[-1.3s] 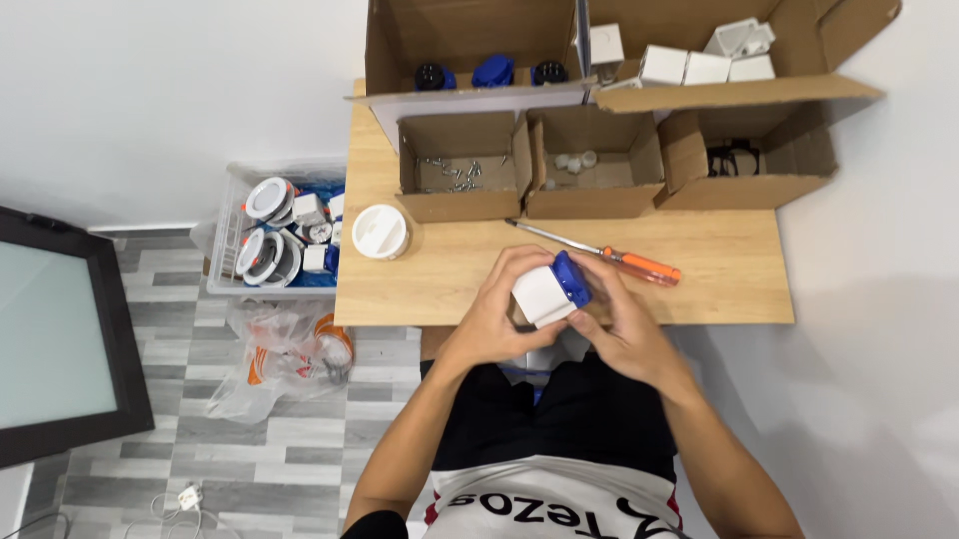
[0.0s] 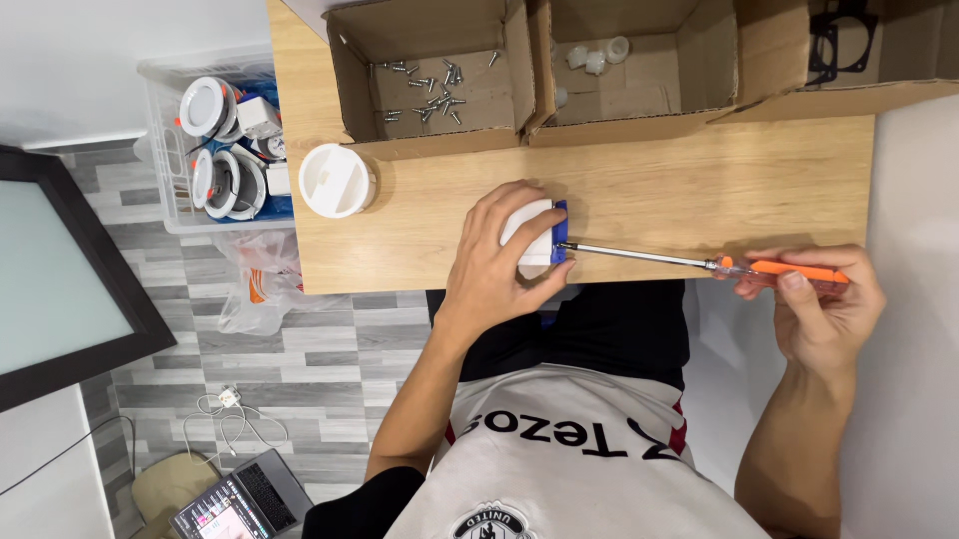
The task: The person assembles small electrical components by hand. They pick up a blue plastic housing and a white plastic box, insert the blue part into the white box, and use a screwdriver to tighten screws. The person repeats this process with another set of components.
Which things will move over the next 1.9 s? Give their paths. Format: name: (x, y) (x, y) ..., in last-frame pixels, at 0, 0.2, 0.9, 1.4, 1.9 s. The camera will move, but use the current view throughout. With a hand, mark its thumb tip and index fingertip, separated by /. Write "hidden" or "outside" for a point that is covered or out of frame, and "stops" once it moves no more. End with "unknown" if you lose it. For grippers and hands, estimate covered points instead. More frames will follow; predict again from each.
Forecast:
orange-handled screwdriver: (722, 265) (719, 267) (707, 279) stops
right hand: (786, 275)/(793, 263) (782, 275)/(787, 265) (765, 278)/(756, 278) (736, 301)/(754, 254) (747, 296)/(765, 282)

